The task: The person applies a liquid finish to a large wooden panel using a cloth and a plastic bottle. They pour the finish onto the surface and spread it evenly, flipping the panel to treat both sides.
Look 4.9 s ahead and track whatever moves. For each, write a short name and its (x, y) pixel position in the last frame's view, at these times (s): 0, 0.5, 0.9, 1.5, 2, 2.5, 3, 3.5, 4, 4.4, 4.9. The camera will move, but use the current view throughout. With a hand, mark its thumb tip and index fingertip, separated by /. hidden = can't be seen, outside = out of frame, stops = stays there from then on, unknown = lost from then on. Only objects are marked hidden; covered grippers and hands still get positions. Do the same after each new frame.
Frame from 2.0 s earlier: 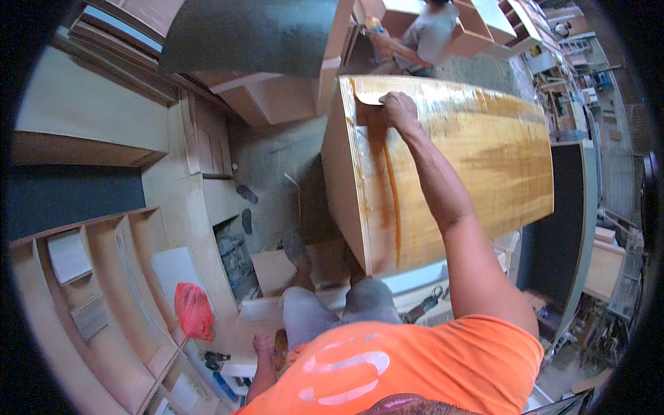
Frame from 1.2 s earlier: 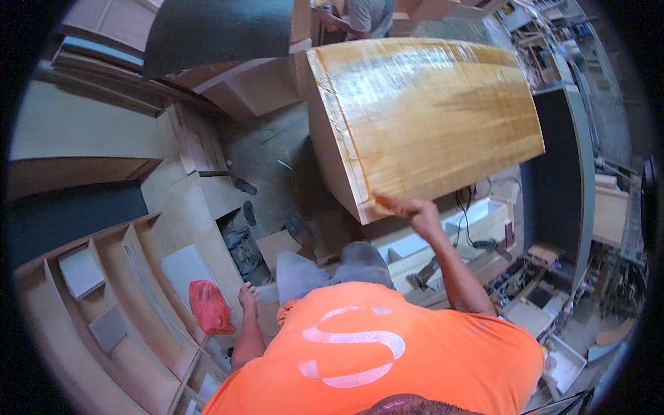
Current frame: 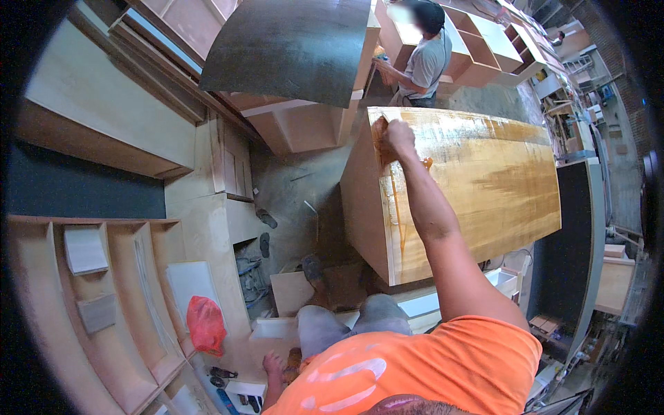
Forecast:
flat glue-stained spreader card: (383, 126) (359, 178) (387, 212) (395, 241) (410, 266) (384, 111) (384, 187) (398, 302) (400, 187) (431, 163) (421, 183)
left hand: (267, 350)/(273, 348) (264, 336)/(269, 335) (276, 332)/(272, 326) (292, 330)/(291, 327) (300, 328)/(299, 324) (304, 356)/(304, 354) (327, 357)/(329, 356) (320, 348)/(320, 347) (332, 363)/(332, 362) (341, 369)/(340, 368) (335, 364)/(336, 362)
right hand: (379, 135)/(383, 134) (373, 189)/(375, 186) (394, 222)/(396, 221) (403, 254)/(404, 256) (412, 282)/(411, 274) (398, 118)/(394, 115) (401, 194)/(399, 194) (416, 298)/(412, 297) (417, 180)/(412, 181) (444, 157)/(439, 156) (435, 177)/(427, 176)

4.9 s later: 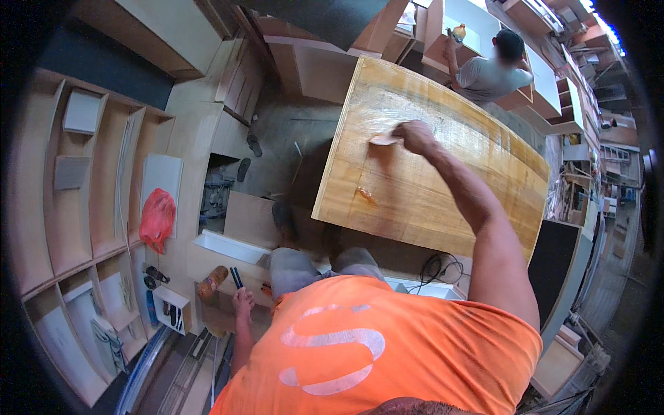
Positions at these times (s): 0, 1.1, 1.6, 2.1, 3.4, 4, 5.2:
flat glue-stained spreader card: (386, 138) (372, 190) (366, 202) (262, 249) (121, 324) (111, 331) (134, 285)
plastic bottle of amber finish: (212, 282) (212, 282) (212, 282) (212, 282) (172, 300) (159, 292) (173, 264)
left hand: (243, 289)/(245, 289) (237, 277)/(239, 276) (250, 287)/(254, 286) (261, 294)/(261, 294) (179, 298)/(165, 306) (173, 294)/(151, 295) (185, 270)/(159, 258)
right hand: (401, 137)/(395, 134) (388, 192)/(380, 188) (376, 217)/(372, 208) (274, 251)/(266, 249) (130, 328)/(119, 318) (125, 337)/(113, 328) (154, 293)/(141, 285)

